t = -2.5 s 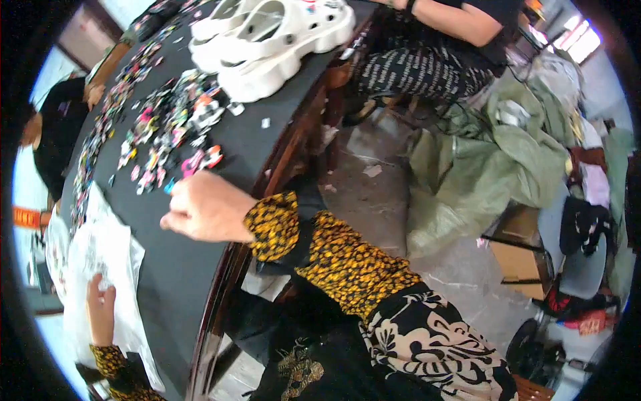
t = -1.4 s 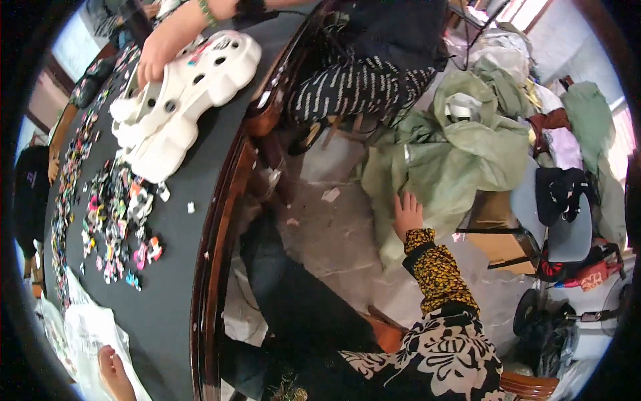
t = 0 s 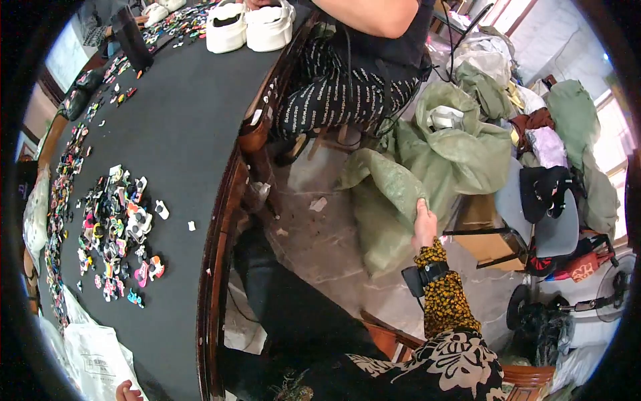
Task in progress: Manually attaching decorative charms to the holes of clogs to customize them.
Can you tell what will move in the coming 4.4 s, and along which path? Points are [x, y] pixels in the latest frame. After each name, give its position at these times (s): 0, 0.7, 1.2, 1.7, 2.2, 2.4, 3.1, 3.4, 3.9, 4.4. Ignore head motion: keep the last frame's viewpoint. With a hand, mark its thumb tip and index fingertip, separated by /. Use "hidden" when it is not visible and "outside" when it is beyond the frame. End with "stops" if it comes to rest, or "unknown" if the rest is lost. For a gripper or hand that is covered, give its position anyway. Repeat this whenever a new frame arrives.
green woven sack: [386, 206] [314, 214] [318, 221] [335, 201] [330, 217] [342, 216] [326, 216] [326, 220] [329, 243] [329, 243]
left hand: [126, 388]/[127, 381] outside outside outside outside outside/[138, 400] outside outside outside outside
right hand: [423, 197]/[410, 205] [327, 139]/[314, 143] [329, 188]/[318, 176] [366, 164]/[358, 157] [391, 230]/[389, 227] [401, 265]/[402, 265] [327, 266]/[319, 256] [327, 278]/[326, 277] [384, 199]/[386, 182] [383, 207]/[388, 192]

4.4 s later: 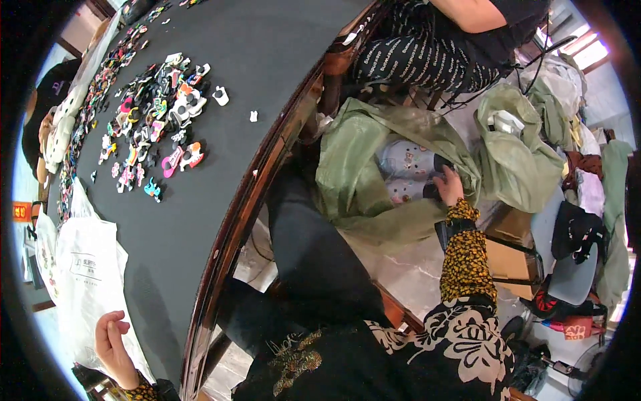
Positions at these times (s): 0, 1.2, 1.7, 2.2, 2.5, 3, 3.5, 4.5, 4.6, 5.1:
clear plastic shoe bag with barcode: [409, 172] [430, 149] [433, 75] [83, 221] [135, 225] [136, 228] [142, 223] [134, 225] [133, 225] [152, 196]
light blue clog with flag charm: [408, 159] [437, 132] [439, 21] [39, 205] [74, 244] [89, 223] [94, 209] [92, 226] [90, 230] [104, 183]
light blue clog with butterfly charm: [409, 190] [430, 170] [458, 129] [116, 273] [146, 261] [149, 260] [153, 262] [154, 252] [151, 250] [185, 217]
left hand: [109, 320]/[116, 315] [120, 326]/[121, 322] [128, 339]/[124, 330] [134, 357]/[103, 321] [135, 343]/[104, 314] [141, 339]/[106, 307] [148, 337]/[109, 305] [146, 334]/[113, 307] [145, 331]/[115, 305] [82, 285]/[64, 281]
right hand: [436, 179]/[445, 166] [486, 145]/[480, 143] [568, 79]/[560, 42] unknown

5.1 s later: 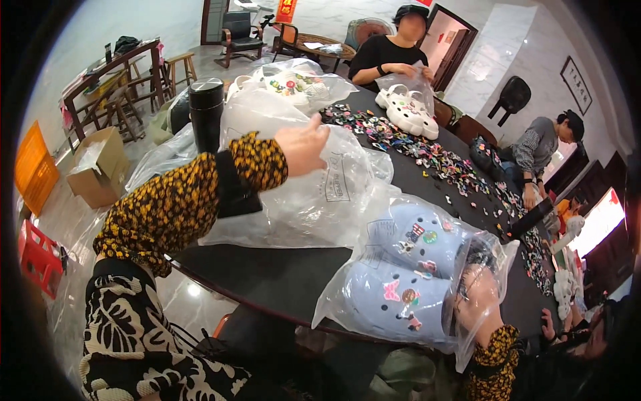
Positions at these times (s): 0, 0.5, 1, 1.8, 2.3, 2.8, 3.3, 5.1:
clear plastic shoe bag with barcode: [411, 271] [432, 291] [438, 287] [431, 279] [411, 264] [332, 205] [301, 174] [299, 148]
light blue clog with flag charm: [431, 239] [457, 265] [439, 249] [446, 261] [459, 262] [477, 271] [496, 275] [398, 207]
light blue clog with butterfly charm: [406, 303] [424, 326] [406, 315] [417, 340] [427, 326] [444, 320] [455, 308] [366, 243]
frosted printed plastic bag: [301, 190] [324, 186] [326, 174] [326, 174] hidden hidden hidden hidden
left hand: [321, 166]/[319, 132] [313, 133]/[316, 133] [343, 188]/[344, 178] [349, 164]/[353, 172] [334, 131]/[343, 140] [299, 88]/[307, 96] [258, 63]/[245, 46] [500, 278]/[495, 170]
right hand: [451, 297]/[460, 279] [474, 327]/[482, 310] [455, 306]/[461, 295] [449, 328]/[461, 309] [459, 321]/[467, 309] [462, 317]/[474, 310] [484, 321]/[496, 310] [440, 212]/[440, 205]

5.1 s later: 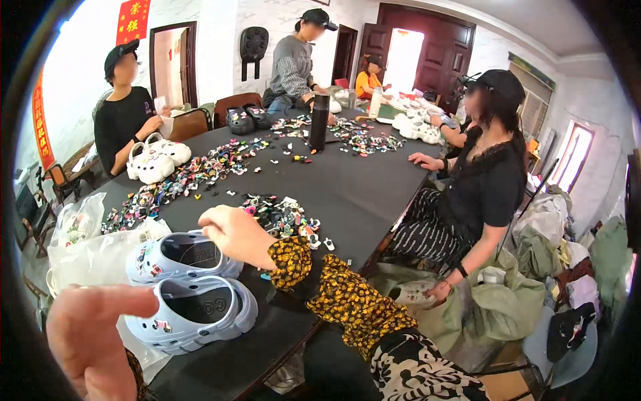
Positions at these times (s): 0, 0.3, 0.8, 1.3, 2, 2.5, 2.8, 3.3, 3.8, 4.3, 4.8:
right hand: [207, 231]/[204, 223] [230, 224]/[225, 222] [235, 236]/[230, 233] [242, 235]/[237, 237] [246, 235]/[241, 237] [242, 234]/[238, 237] [242, 229]/[237, 232] [244, 227]/[239, 228] [245, 231]/[239, 231] [242, 228]/[236, 229] [240, 224]/[234, 224]

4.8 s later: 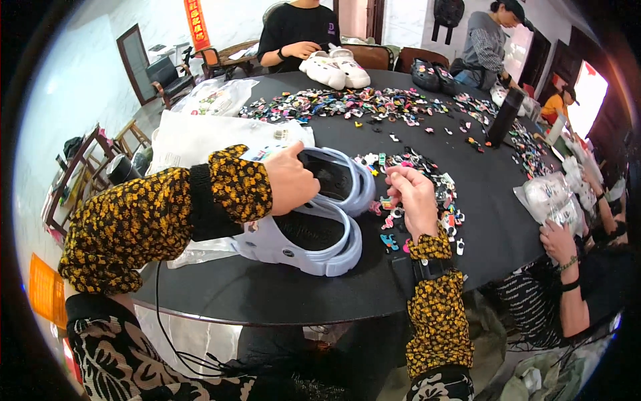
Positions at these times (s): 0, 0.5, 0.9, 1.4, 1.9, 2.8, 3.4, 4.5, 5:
light blue clog with flag charm: [330, 178] [221, 205] [219, 234] [231, 229] [233, 235] [277, 250] [285, 255] [285, 258] [279, 254]
light blue clog with butterfly charm: [295, 236] [292, 194] [282, 216] [299, 218] [300, 218] [308, 190] [302, 193] stops
left hand: [285, 196]/[290, 192] [259, 150]/[245, 150] [246, 179]/[234, 181] [274, 180]/[276, 159] [278, 202]/[277, 191] [275, 184]/[274, 185] [269, 193]/[276, 187] [261, 197]/[269, 186] [269, 195]/[275, 192]
right hand: [394, 174]/[387, 170] [399, 173]/[391, 168] [396, 172]/[390, 168] [398, 173]/[391, 170] [399, 172]/[392, 169] [396, 175]/[388, 171] [401, 177]/[396, 173] [391, 186]/[389, 182] [374, 188]/[374, 177]

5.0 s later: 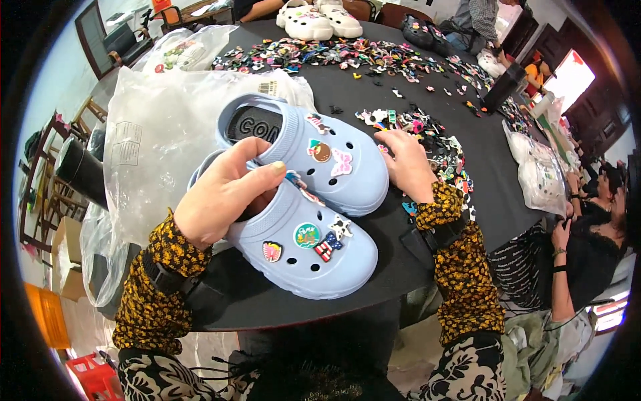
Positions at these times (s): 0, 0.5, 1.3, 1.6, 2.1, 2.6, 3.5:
light blue clog with flag charm: [295, 239] [297, 236] [288, 241] [289, 239] [287, 240] [286, 240] [281, 243]
pink flower charm: hidden hidden [337, 212] [338, 212] [333, 207] [333, 211] [325, 217]
left hand: [281, 165]/[282, 159] [284, 170]/[288, 159] [280, 173]/[283, 139] [288, 175]/[276, 178] [302, 219]/[300, 220] [292, 226]/[304, 230] [294, 230]/[302, 236]
right hand: [383, 148]/[381, 136] [402, 142]/[398, 133] [339, 225]/[343, 209] [345, 228]/[344, 212] [345, 212]/[345, 202] [345, 223]/[340, 211] [340, 227]/[333, 215]

